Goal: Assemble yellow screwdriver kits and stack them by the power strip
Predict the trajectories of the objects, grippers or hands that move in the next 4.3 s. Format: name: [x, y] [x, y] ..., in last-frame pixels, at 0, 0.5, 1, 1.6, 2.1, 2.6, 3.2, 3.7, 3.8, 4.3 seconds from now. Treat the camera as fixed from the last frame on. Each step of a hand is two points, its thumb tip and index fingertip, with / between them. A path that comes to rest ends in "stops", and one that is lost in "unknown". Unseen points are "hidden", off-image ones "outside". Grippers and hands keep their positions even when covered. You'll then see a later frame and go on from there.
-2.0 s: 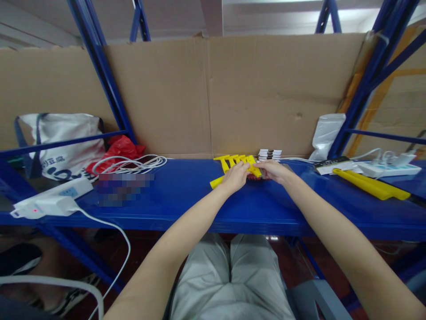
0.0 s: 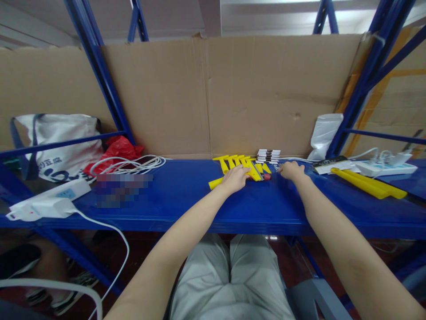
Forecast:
left hand: [247, 174]/[250, 170] [247, 175]/[249, 171] [248, 175]/[251, 171] [252, 177]/[254, 175] [252, 177]/[254, 174] [246, 172]/[248, 169] [245, 173]/[248, 161] stops
right hand: [281, 171]/[279, 172] [278, 172]/[278, 173] [267, 165]/[268, 166] [255, 165]/[256, 167] [255, 166]/[256, 168] [250, 168]/[253, 170] [248, 169]/[252, 169] [252, 162]/[250, 167] stops

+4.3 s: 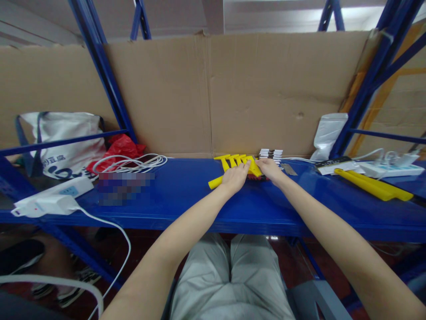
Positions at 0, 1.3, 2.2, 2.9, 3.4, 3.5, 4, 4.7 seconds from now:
yellow T-shaped scraper: [234, 175] [237, 160] [231, 183] stops
left hand: [243, 171]/[249, 161] [239, 157]/[241, 150] [246, 171]/[246, 169] stops
right hand: [254, 161]/[253, 167] [280, 161]/[279, 164] [285, 169]/[280, 168] [281, 169]/[280, 170] [283, 169]/[281, 171] [283, 169]/[281, 171] [284, 170]/[282, 170] [266, 156]/[264, 158]

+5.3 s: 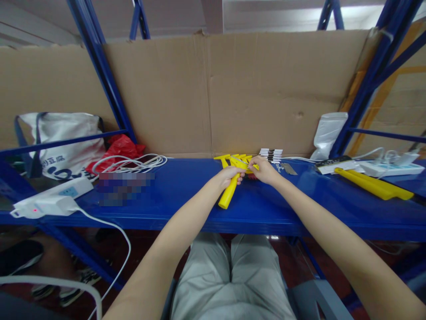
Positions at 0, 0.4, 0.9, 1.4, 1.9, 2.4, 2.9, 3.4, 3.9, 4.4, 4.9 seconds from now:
red and black screwdriver: [253, 177] [253, 177] [253, 177] [253, 177] [253, 177] [256, 176] [256, 169] [263, 163] [278, 152] stops
left hand: [246, 170]/[245, 169] [246, 170]/[245, 168] [246, 170]/[246, 168] [246, 171]/[246, 169] [246, 169]/[247, 168] [240, 166]/[240, 164] [239, 166]/[240, 163] [238, 166]/[238, 164] [241, 167]/[239, 167] [246, 169]/[242, 169] [244, 169]/[242, 169]
right hand: [249, 165]/[249, 168] [249, 165]/[248, 167] [249, 165]/[249, 164] [249, 166]/[251, 164] [248, 165]/[251, 163] [262, 182]/[264, 179] [260, 168]/[262, 166] [268, 149]/[277, 158] [292, 134]/[295, 145] [289, 135]/[293, 145] [288, 135]/[293, 146]

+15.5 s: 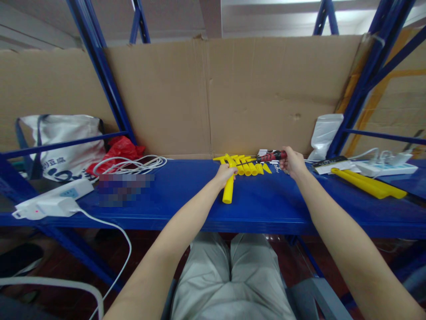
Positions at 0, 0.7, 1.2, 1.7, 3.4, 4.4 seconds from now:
yellow T-shaped scraper: [230, 180] [228, 178] [229, 178] [230, 176] [233, 182] [239, 184]
red and black screwdriver: [267, 157] [268, 159] [256, 168] [247, 176] stops
left hand: [237, 172]/[237, 169] [232, 168]/[234, 164] [231, 164]/[233, 162] [236, 170]/[232, 155] [241, 173]/[241, 163] [248, 177]/[252, 167]
right hand: [282, 147]/[282, 153] [284, 150]/[286, 151] [268, 161]/[268, 163] [254, 174]/[259, 176] unknown

